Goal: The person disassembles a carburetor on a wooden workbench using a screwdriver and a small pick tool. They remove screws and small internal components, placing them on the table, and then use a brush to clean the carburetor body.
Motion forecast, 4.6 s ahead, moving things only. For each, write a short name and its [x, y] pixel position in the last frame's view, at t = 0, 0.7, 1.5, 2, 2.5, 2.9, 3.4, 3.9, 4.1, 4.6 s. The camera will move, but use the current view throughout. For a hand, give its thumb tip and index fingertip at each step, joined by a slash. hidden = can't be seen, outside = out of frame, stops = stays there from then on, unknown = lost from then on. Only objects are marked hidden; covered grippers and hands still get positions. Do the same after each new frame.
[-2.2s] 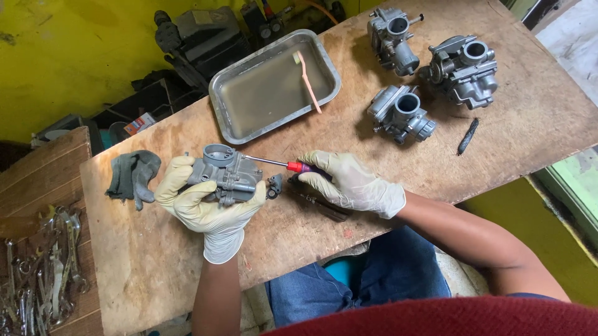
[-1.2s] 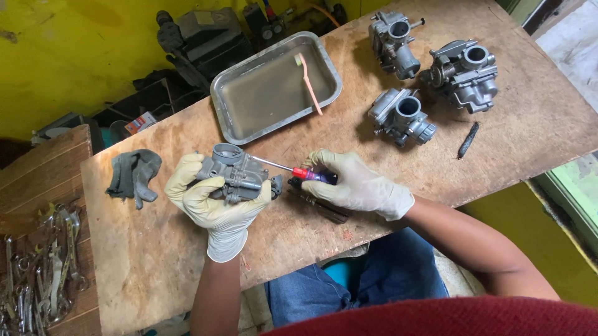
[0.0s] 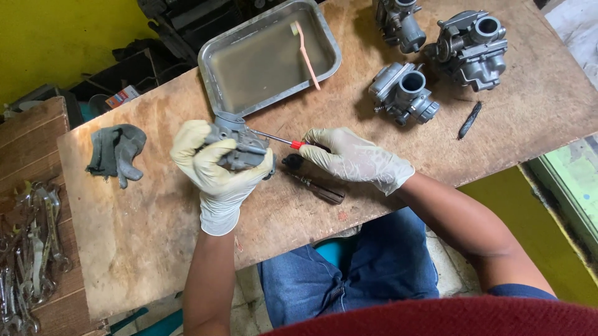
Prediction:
gray carburetor body: [234, 145] [137, 137] [144, 136] [155, 129] [154, 124] [157, 122] [162, 126] stops
red and purple screwdriver: [296, 145] [308, 132] [305, 133] [294, 122] stops
pink toothbrush: [306, 56] [306, 56] [306, 56] [301, 55] [304, 57] [278, 73] [269, 81] [259, 99] [264, 104] [296, 69]
left hand: [277, 138]/[229, 138] [151, 129]/[110, 132] [147, 129]/[114, 130] [167, 116]/[122, 122] [173, 107]/[132, 111] [173, 107]/[134, 111] [157, 114]/[135, 108] [150, 113]/[132, 109] [153, 116]/[134, 113] [150, 119]/[136, 115]
right hand: [300, 149]/[304, 155] [316, 139]/[331, 137] [307, 134]/[325, 135] [314, 117]/[312, 97] [309, 97]/[306, 91] [304, 109]/[295, 102] [304, 107]/[293, 102] [292, 105]/[286, 105] [304, 97]/[297, 93] [327, 79]/[320, 74]

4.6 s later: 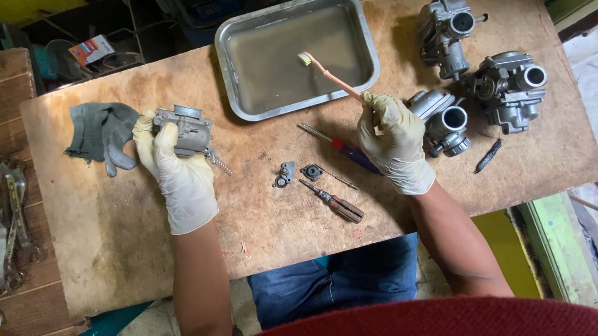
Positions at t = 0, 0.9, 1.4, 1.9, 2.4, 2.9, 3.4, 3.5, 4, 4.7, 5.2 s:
gray carburetor body: [184, 132] [97, 149] [162, 132] [200, 135] [206, 137] [212, 136] [209, 137] [207, 137] [207, 138] [204, 140] [214, 142]
pink toothbrush: [333, 78] [322, 78] [322, 80] [335, 96] [297, 105] [314, 85] [319, 95] [304, 97] [306, 73] [305, 82] [309, 90]
left hand: [172, 123]/[152, 114] [59, 157]/[67, 135] [127, 120]/[124, 111] [173, 119]/[169, 109] [184, 121]/[178, 111] [191, 119]/[186, 110] [188, 120]/[183, 110] [186, 120]/[181, 110] [186, 121]/[182, 111] [183, 123]/[178, 111] [185, 125]/[188, 117]
right hand: [372, 102]/[367, 97] [360, 106]/[357, 103] [359, 107]/[353, 102] [392, 100]/[378, 97] [349, 103]/[338, 103] [357, 99]/[351, 93] [368, 86]/[361, 86] [354, 88]/[345, 87] [352, 84]/[350, 80] [346, 104]/[347, 97] [331, 120]/[343, 99]

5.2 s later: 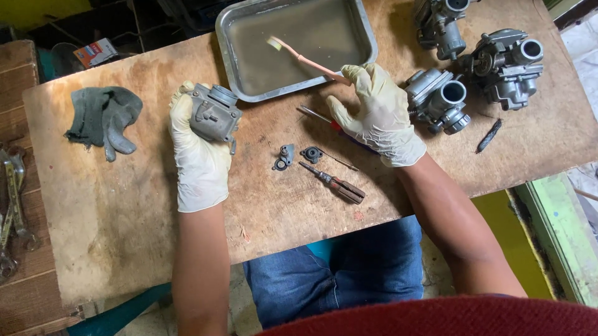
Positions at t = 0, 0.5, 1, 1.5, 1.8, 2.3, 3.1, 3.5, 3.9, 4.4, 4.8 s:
gray carburetor body: [215, 114] [230, 122] [227, 125] [222, 122] [223, 121] [220, 120] [224, 125] [219, 135] [227, 134] [250, 163] [261, 165]
black ring gasket: [280, 164] [280, 164] [280, 164] [280, 164] [280, 164] [280, 164] [284, 144] [287, 131] hidden hidden hidden
left hand: [185, 94]/[189, 89] [191, 93]/[216, 88] [186, 104]/[223, 88] [177, 98]/[211, 90] [175, 93]/[211, 88] [175, 100]/[207, 86] [169, 102]/[218, 85] [163, 104]/[230, 72] [175, 127]/[245, 82] [194, 156]/[263, 88] [244, 194]/[262, 107]
right hand: [332, 95]/[344, 70] [271, 151]/[272, 88] [299, 115]/[293, 93] [290, 155]/[292, 146] [289, 150]/[296, 145] [273, 163]/[272, 147] [286, 165]/[291, 159] [289, 141]/[291, 143] [285, 146]/[286, 115] [279, 166]/[284, 130] [284, 166]/[287, 141]

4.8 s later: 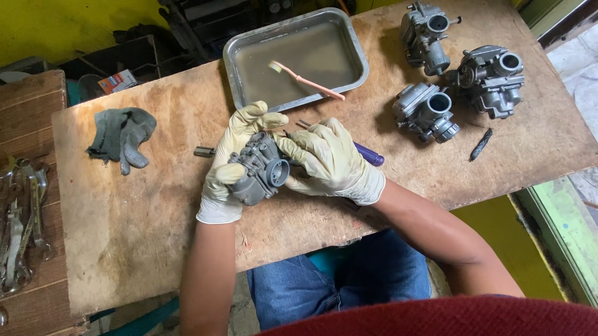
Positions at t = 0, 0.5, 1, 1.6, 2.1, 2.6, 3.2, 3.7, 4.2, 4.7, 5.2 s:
gray carburetor body: [259, 169] [277, 168] [266, 159] [294, 167] [294, 171] [294, 164] [299, 170] [300, 165] [302, 167] [304, 173] [306, 173]
black ring gasket: hidden hidden hidden [292, 142] [289, 142] [285, 142] [292, 147] [303, 134] [296, 144] hidden hidden
left hand: [242, 194]/[260, 117] [303, 182]/[282, 128] [291, 184]/[259, 115] [313, 185]/[299, 115] [313, 181]/[300, 113] [312, 180]/[288, 107] [315, 183]/[292, 107] [316, 186]/[294, 110] [318, 187]/[298, 114] [319, 185]/[305, 116] [320, 186]/[307, 117]
right hand: [278, 168]/[280, 144] [294, 149]/[285, 138] [305, 127]/[297, 121] [298, 139]/[295, 129] [295, 156]/[294, 150] [313, 139]/[306, 143] [291, 152]/[290, 133] [310, 131]/[308, 124] [303, 140]/[303, 137] [295, 144]/[297, 147] [296, 146]/[295, 146]

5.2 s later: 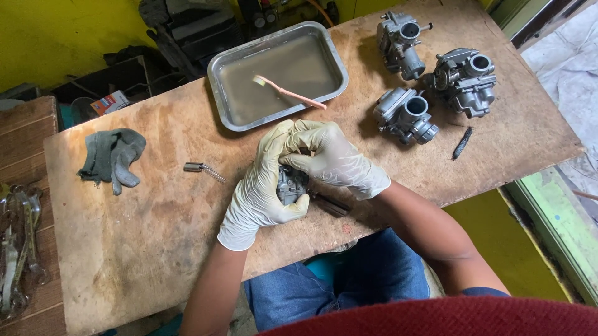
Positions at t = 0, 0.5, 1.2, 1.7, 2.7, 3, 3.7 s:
gray carburetor body: [292, 183] [288, 184] [291, 180] [292, 181] [189, 191] [168, 194] [236, 194]
black ring gasket: hidden hidden hidden hidden [167, 179] [142, 183] [223, 181]
round black flanged cap: hidden hidden hidden hidden [298, 173] [298, 173] [270, 169]
left hand: [307, 194]/[288, 129] [303, 194]/[285, 124] [306, 194]/[283, 129] [308, 191]/[285, 129] [207, 194]/[128, 145] [183, 191]/[87, 159] [252, 204]/[206, 151]
right hand: [279, 157]/[278, 157] [281, 161]/[282, 161] [284, 156]/[289, 157] [283, 162]/[283, 159] [299, 159]/[290, 158] [309, 181]/[298, 166] [272, 177]/[265, 165]

